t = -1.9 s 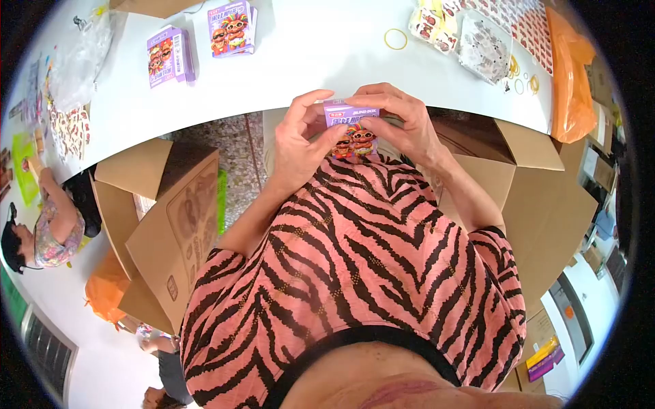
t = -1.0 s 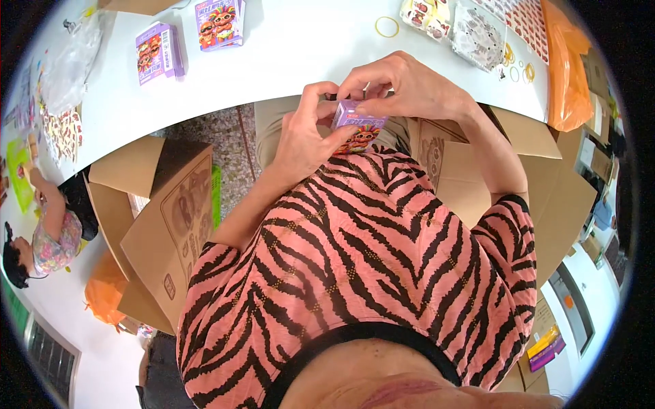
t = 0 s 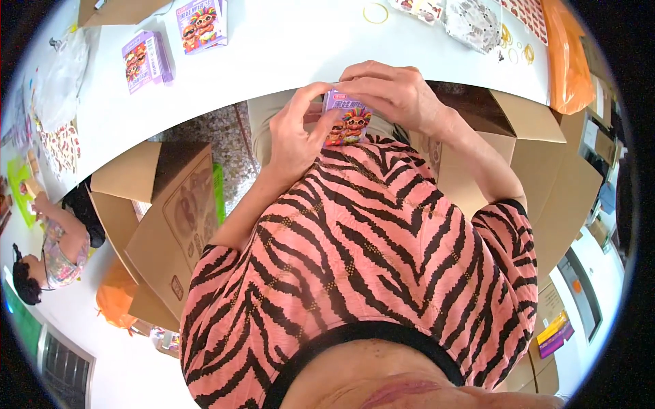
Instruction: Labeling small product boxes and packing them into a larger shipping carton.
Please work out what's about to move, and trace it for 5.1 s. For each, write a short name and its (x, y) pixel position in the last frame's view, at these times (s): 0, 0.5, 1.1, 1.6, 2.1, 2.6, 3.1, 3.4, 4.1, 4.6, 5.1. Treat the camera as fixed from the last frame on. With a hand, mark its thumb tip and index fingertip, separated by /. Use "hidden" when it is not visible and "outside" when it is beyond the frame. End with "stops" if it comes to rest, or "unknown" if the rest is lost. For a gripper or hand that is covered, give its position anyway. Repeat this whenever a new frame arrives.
purple cartoon product box: (347, 118) (349, 120) (353, 120) (353, 116) (355, 115) (355, 114) (353, 118) (345, 115) (206, 20) stops
purple cartoon product box: (140, 61) (140, 61) (140, 61) (140, 61) (140, 61) (140, 61) (140, 61) (140, 61) (143, 58) (143, 52) (221, 51)
left hand: (336, 112)/(325, 86) (338, 112)/(319, 88) (341, 120)/(331, 91) (334, 113)/(335, 89) (336, 113)/(339, 87) (335, 114)/(344, 90) (337, 116)/(329, 86) (332, 116)/(331, 91) (155, 56)/(120, 59) (166, 51)/(117, 62) (213, 66)/(212, 7)
right hand: (353, 96)/(341, 87) (354, 97)/(351, 91) (353, 97)/(346, 90) (355, 93)/(342, 82) (360, 92)/(338, 80) (361, 89)/(338, 79) (355, 97)/(339, 89) (363, 106)/(343, 89) outside outside (283, 4)/outside

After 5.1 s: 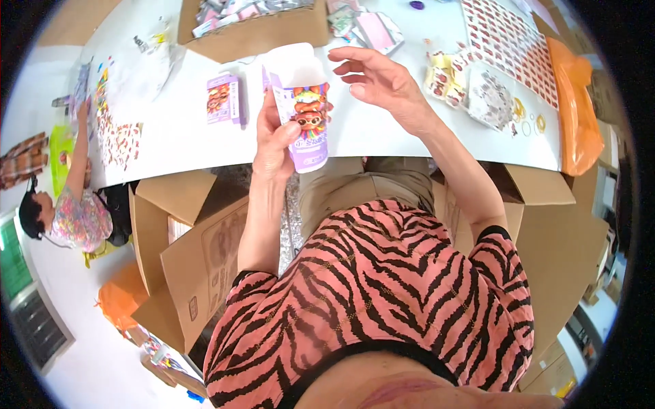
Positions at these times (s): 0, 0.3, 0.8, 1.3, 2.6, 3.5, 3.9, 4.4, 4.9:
purple cartoon product box: (303, 115) (356, 114) (399, 103) (397, 142) (395, 163) (384, 164) (384, 164) (394, 159) (367, 116)
left hand: (299, 124)/(298, 76) (347, 120)/(344, 79) (392, 119)/(368, 66) (390, 152)/(383, 117) (402, 181)/(401, 157) (397, 163)/(392, 149) (395, 160)/(393, 144) (374, 139)/(374, 123) (361, 124)/(364, 104)
right hand: (351, 89)/(333, 56) (375, 115)/(363, 72) (415, 103)/(412, 77) (412, 138)/(414, 129) (407, 159)/(391, 141) (408, 149)/(394, 136) (409, 152)/(399, 135) (410, 131)/(404, 129) (400, 102)/(396, 94)

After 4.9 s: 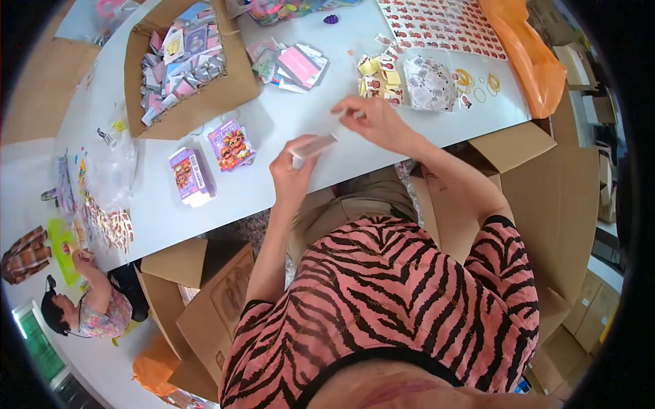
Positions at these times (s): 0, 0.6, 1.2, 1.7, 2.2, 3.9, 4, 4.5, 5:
purple cartoon product box: (312, 151) (316, 132) (314, 129) (315, 127) (308, 129) (315, 131) (315, 130) (315, 128) (309, 129)
pink card packet: (299, 64) (298, 63) (302, 76) (306, 128) (307, 131) hidden hidden hidden hidden
left hand: (313, 158)/(308, 139) (315, 145)/(307, 137) (314, 140)/(304, 135) (315, 141)/(306, 136) (312, 143)/(304, 134) (314, 141)/(307, 135) (317, 141)/(308, 134) (317, 140)/(307, 134) (321, 132)/(309, 122)
right hand: (340, 126)/(334, 119) (305, 75)/(289, 51) (328, 61)/(329, 54) (322, 107)/(319, 102) (325, 129)/(317, 125) (325, 127)/(307, 108) (327, 122)/(314, 105) (319, 118)/(326, 113) (320, 118)/(325, 112)

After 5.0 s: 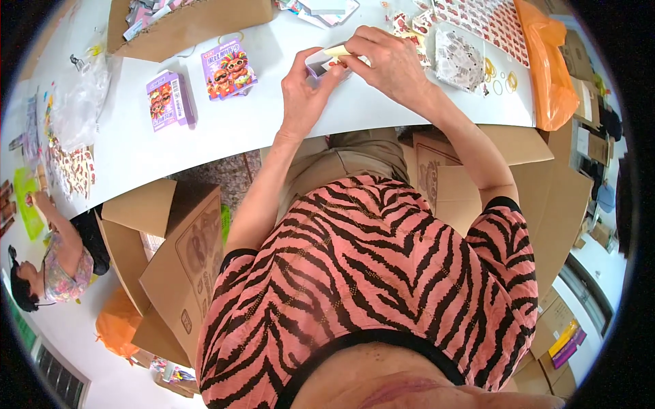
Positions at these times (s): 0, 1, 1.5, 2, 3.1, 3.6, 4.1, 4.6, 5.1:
purple cartoon product box: (325, 66) (322, 70) (320, 75) (321, 72) (331, 75) (325, 73) (342, 80) (345, 87) (346, 82)
small clear packet: hidden hidden (448, 40) (458, 29) hidden hidden hidden hidden hidden
left hand: (340, 73)/(327, 59) (332, 77)/(314, 55) (326, 87)/(305, 63) (323, 82)/(312, 70) (337, 85)/(324, 75) (326, 84)/(321, 68) (335, 89)/(331, 75) (339, 94)/(336, 79) (341, 90)/(337, 76)
right hand: (345, 57)/(353, 52) (457, 46)/(457, 37) (450, 48)/(452, 45) (459, 38)/(457, 41) (361, 69)/(353, 61) (352, 77)/(348, 67) outside outside unknown

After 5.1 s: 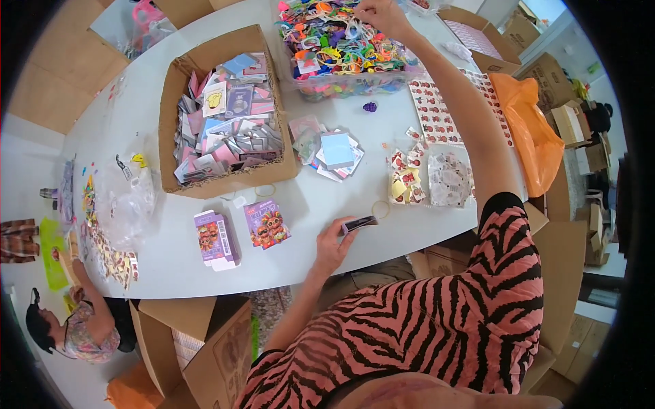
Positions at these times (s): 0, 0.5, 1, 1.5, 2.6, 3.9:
purple cartoon product box: (358, 224) (356, 216) (356, 213) (353, 214) (359, 222) (360, 211)
pale hair tie with blue charm: hidden (389, 84) (367, 211) (360, 216) (371, 252) (371, 252)
dark hair tie with teal charm: hidden hidden hidden hidden (308, 60) (364, 209)
right hand: (356, 16)/(359, 17) (401, 65)/(394, 66) (372, 206)/(369, 206) (365, 204)/(361, 194) (310, 64)/(299, 58) (380, 239)/(369, 230)

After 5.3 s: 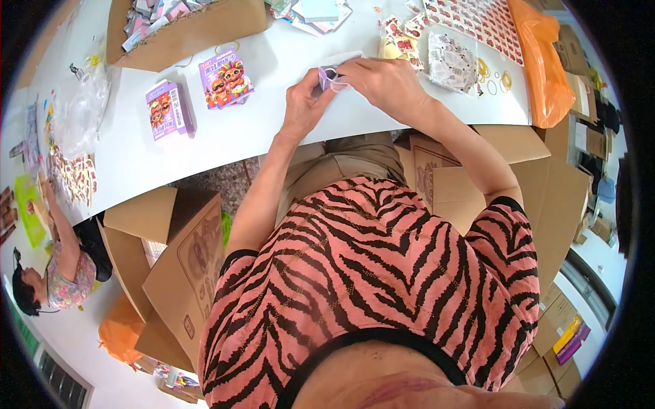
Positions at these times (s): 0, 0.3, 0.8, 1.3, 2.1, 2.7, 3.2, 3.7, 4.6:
purple cartoon product box: (336, 75) (337, 73) (342, 79) (350, 140) (347, 159) (348, 177) stops
pale hair tie with blue charm: (335, 81) (337, 79) (341, 83) (344, 107) (346, 145) hidden hidden hidden hidden
left hand: (335, 88)/(329, 79) (333, 89)/(327, 79) (337, 93)/(332, 82) (346, 153)/(342, 131) (341, 175)/(337, 146) (339, 183)/(329, 163) (335, 175)/(332, 156) (336, 162)/(335, 151) (343, 153)/(341, 154)
right hand: (355, 80)/(345, 71) (340, 87)/(341, 77) (363, 87)/(352, 76) (366, 134)/(355, 119) (370, 163)/(364, 133) (366, 172)/(357, 157) (366, 171)/(350, 154) (362, 161)/(350, 152) (368, 155)/(360, 153)

